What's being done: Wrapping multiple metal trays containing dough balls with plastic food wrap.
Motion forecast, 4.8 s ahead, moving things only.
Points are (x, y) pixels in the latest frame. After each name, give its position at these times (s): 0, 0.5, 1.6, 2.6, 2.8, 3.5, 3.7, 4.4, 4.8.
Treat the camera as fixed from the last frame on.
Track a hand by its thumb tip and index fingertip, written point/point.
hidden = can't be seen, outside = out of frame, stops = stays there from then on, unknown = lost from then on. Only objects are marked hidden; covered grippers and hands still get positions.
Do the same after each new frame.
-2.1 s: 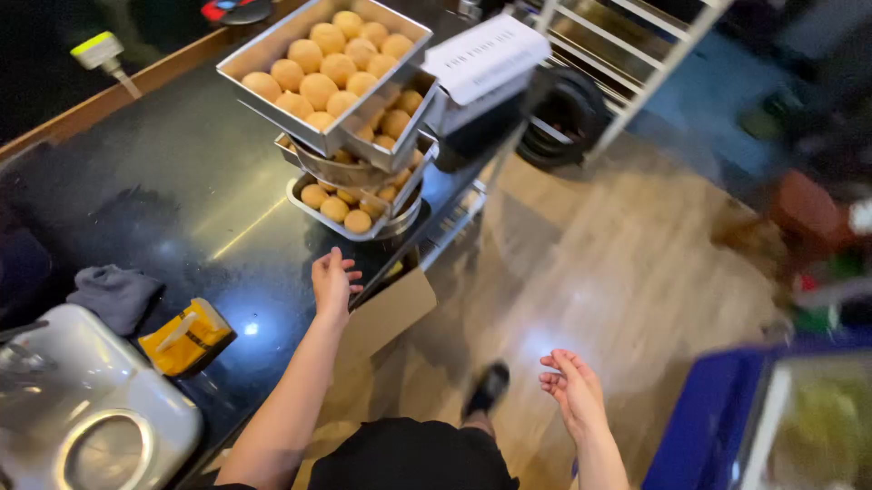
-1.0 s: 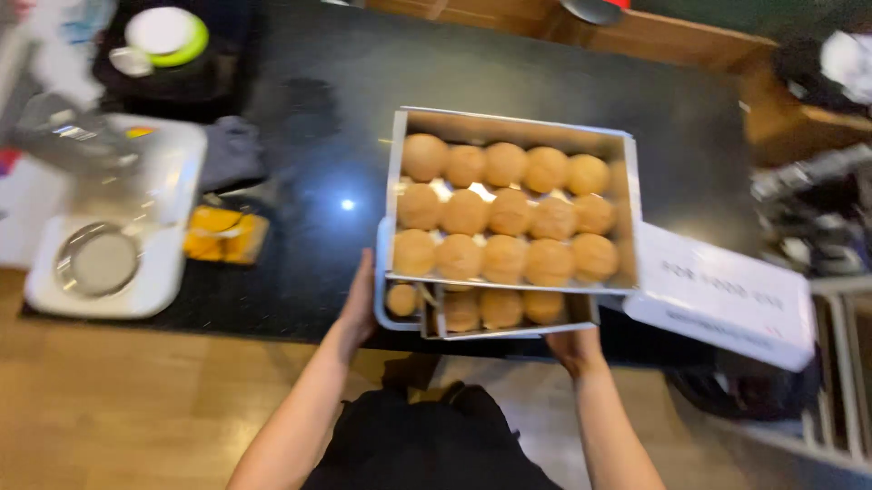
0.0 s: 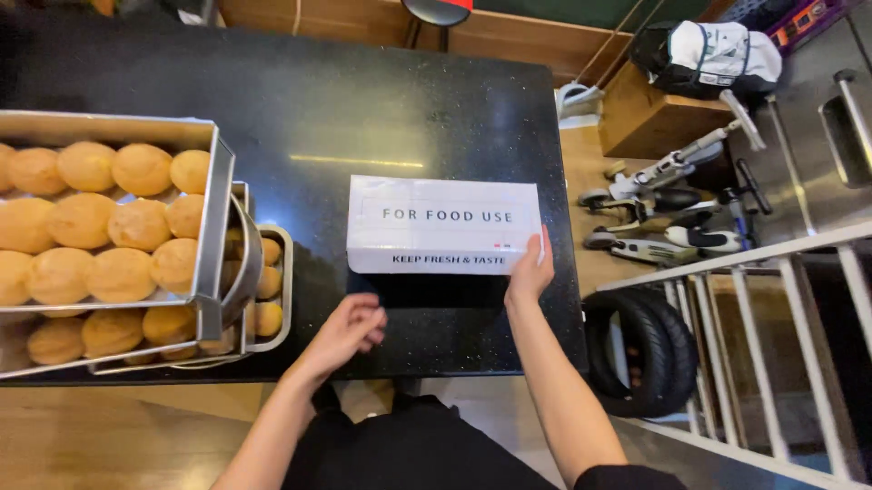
rectangular metal tray of dough balls: (84, 218) (84, 218) (84, 218) (4, 232) outside outside outside outside (101, 282)
rectangular metal tray of dough balls: (109, 327) (109, 327) (109, 327) (68, 335) (40, 318) (47, 289) stops
stack of metal pans with dough balls: (204, 306) (204, 306) (204, 306) (137, 348) (135, 328) (180, 326) stops
white box of plastic wrap: (444, 227) (422, 208) (394, 199) (394, 199) (394, 199) (462, 182) (434, 180) (371, 221) (371, 221)
left hand: (375, 311)/(373, 300) (349, 188)/(337, 194) (268, 405)/(270, 390) (25, 365)/(78, 336) (26, 347)/(80, 322) outside/(14, 407) outside outside (16, 334)/(9, 342)
right hand: (538, 235)/(539, 224) (571, 110)/(569, 102) (368, 278)/(359, 281) (276, 272)/(265, 273) (257, 256)/(237, 270) (446, 181)/(447, 193) (410, 179)/(414, 193) (102, 172)/(133, 160) (171, 201)/(219, 196)

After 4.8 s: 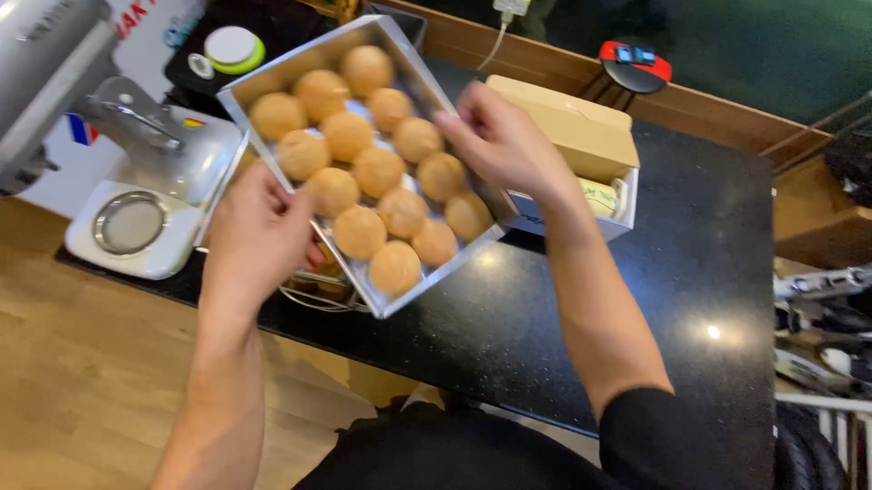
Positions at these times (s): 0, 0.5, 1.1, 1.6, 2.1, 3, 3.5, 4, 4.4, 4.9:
rectangular metal tray of dough balls: (373, 170) (521, 303) (510, 308) (508, 308) (504, 297) stops
white box of plastic wrap: (579, 191) (579, 191) (560, 186) (564, 187) (556, 189) (542, 191) stops
sheet of clear plastic wrap: hidden hidden hidden hidden hidden (617, 112) (506, 323) (502, 309) (499, 289) (507, 279)
left hand: (311, 190)/(299, 197) (487, 273)/(475, 267) (489, 178)/(467, 181) (489, 179)/(471, 181) (483, 181)/(470, 184) (521, 37)/(531, 59) (420, 374)/(417, 387) (438, 289)/(440, 304) (466, 203)/(466, 202) (463, 196)/(472, 210)
right hand: (440, 121)/(464, 132) (562, 314)/(569, 331) (611, 220)/(625, 224) (563, 276)/(572, 270) (617, 219)/(630, 225) (787, 114)/(773, 124) (574, 417)/(566, 429) (607, 343)/(599, 343) (465, 186)/(471, 175) (645, 233)/(674, 245)

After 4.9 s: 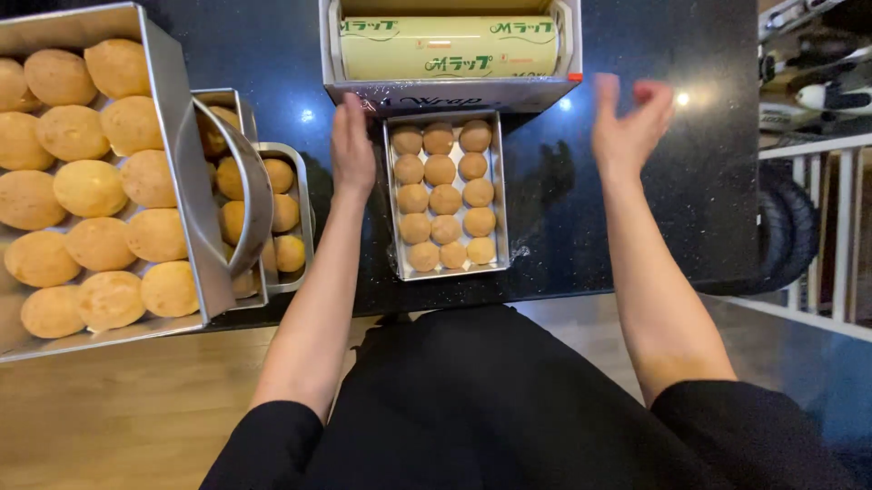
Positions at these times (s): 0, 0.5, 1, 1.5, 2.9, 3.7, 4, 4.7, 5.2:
rectangular metal tray of dough balls: (446, 197) (446, 197) (443, 224) (431, 225) (441, 235) (443, 231) (446, 237) (440, 245) (469, 243)
sheet of clear plastic wrap: (446, 191) (442, 191) (442, 219) (431, 224) (442, 236) (443, 232) (446, 239) (440, 245) (469, 243)
left hand: (352, 102)/(374, 111) (378, 98)/(379, 110) (362, 139)/(369, 145) (368, 196)/(371, 181) (372, 286)/(374, 282) (388, 264)/(390, 282) (386, 253)/(387, 264) (369, 241)/(364, 226) (421, 220)/(404, 198)
right hand: (603, 79)/(640, 86) (503, 98)/(491, 106) (515, 132)/(513, 142) (491, 161)/(492, 162) (518, 279)/(512, 271) (506, 268)/(508, 278) (511, 247)/(497, 257) (519, 221)/(512, 216) (521, 197)/(526, 182)

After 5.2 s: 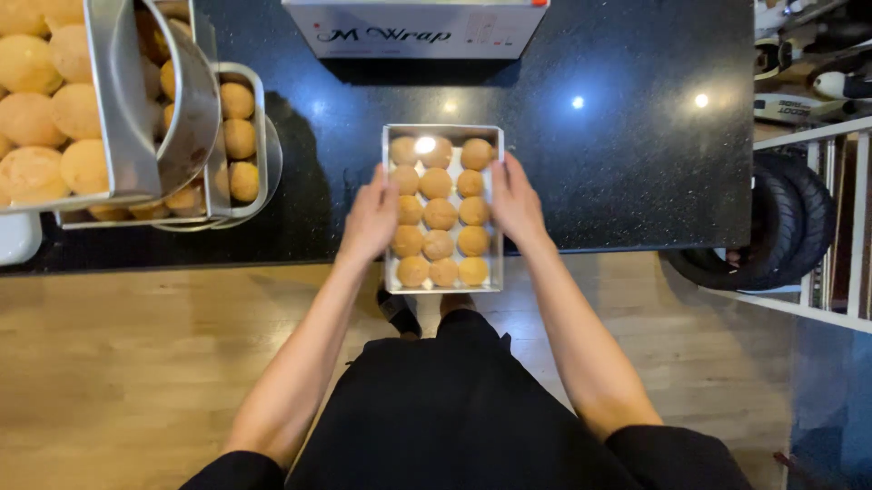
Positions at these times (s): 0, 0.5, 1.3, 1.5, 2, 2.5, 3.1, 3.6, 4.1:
rectangular metal tray of dough balls: (440, 210) (637, 164) (619, 178) stops
rectangular metal tray of dough balls: (48, 84) (48, 84) (48, 84) (42, 62) (342, 146) (409, 195) stops
sheet of clear plastic wrap: (440, 210) (637, 164) (619, 178) stops
sheet of clear plastic wrap: hidden hidden hidden hidden hidden hidden (392, 25) (398, 22) (316, 7)
left hand: (393, 186)/(380, 164) (595, 152)/(581, 121) outside outside (189, 198)/(192, 201) (340, 199)/(329, 184) (300, 10)/(286, 30) outside/(287, 3) outside
right hand: (494, 165)/(503, 153) (710, 109)/(704, 98) (299, 99)/(303, 99) outside/(72, 16) (364, 147)/(386, 161) (442, 185)/(461, 189) (487, 1)/(513, 21) (502, 2)/(514, 12) (688, 15)/(698, 47)

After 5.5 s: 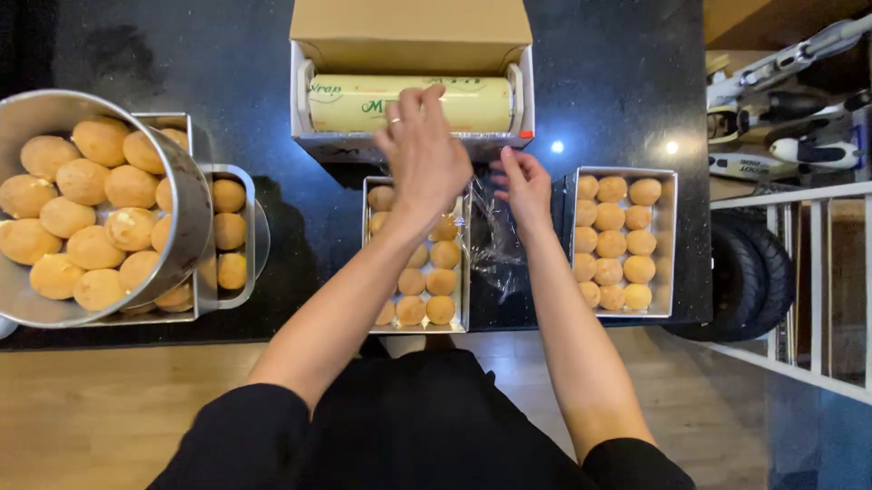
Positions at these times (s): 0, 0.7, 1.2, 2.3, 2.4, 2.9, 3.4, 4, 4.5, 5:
sheet of clear plastic wrap: (480, 225) (445, 208) (416, 255) (389, 277) (386, 285) (397, 261) (405, 241) (407, 238) (418, 240) (404, 233)
left hand: (452, 144)/(431, 86) (495, 262)/(475, 265) (406, 349)/(407, 356) (316, 385)/(313, 389) (316, 394)/(311, 397) (326, 347)/(321, 356) (350, 300)/(349, 305) (377, 193)/(365, 183) (476, 156)/(495, 141) (339, 153)/(325, 150)
right hand: (503, 157)/(499, 161) (496, 279)/(504, 281) (435, 385)/(444, 380) (475, 351)/(473, 361) (478, 354)/(475, 361) (471, 333)/(472, 341) (467, 305)/(467, 312) (506, 225)/(496, 222) (502, 168)/(498, 162) (480, 162)/(468, 157)

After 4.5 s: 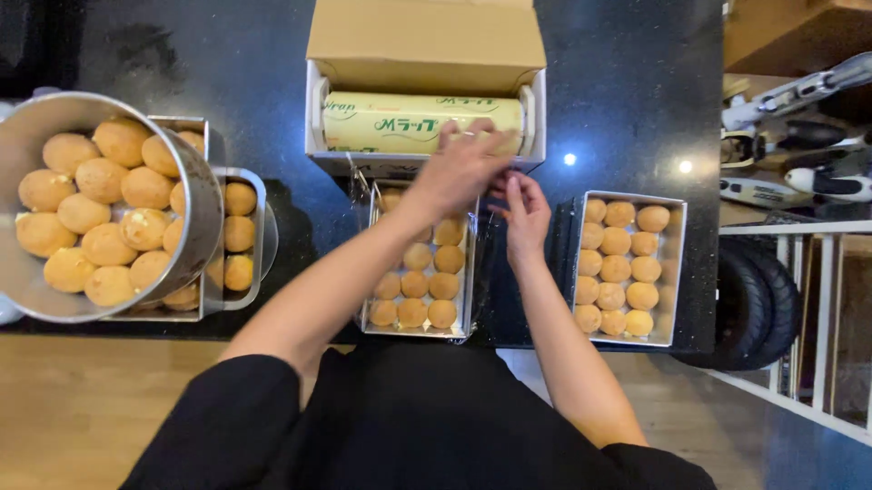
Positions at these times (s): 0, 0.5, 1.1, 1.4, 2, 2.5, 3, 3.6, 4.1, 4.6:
rectangular metal tray of dough balls: (421, 259) (421, 259) (421, 259) (421, 259) (421, 263) (415, 284) (413, 288) (409, 287) (417, 283) (420, 291)
sheet of clear plastic wrap: (424, 252) (410, 245) (406, 249) (408, 260) (411, 275) (404, 298) (400, 312) (395, 320) (404, 312) (402, 330)
left hand: (485, 172)/(505, 159) (352, 162)/(338, 158) (362, 160)/(360, 173) (367, 158)/(370, 177) (345, 178)/(358, 191) (349, 237)/(353, 236) (349, 255)/(351, 261) (345, 295)/(348, 268) (351, 321)/(349, 326) (350, 331)/(346, 310)
right hand: (511, 184)/(506, 177) (488, 177)/(478, 171) (480, 172)/(471, 175) (486, 168)/(476, 181) (487, 190)/(487, 193) (466, 230)/(458, 225) (468, 235)/(464, 248) (459, 284)/(454, 256) (473, 303)/(467, 310) (463, 319)/(467, 299)

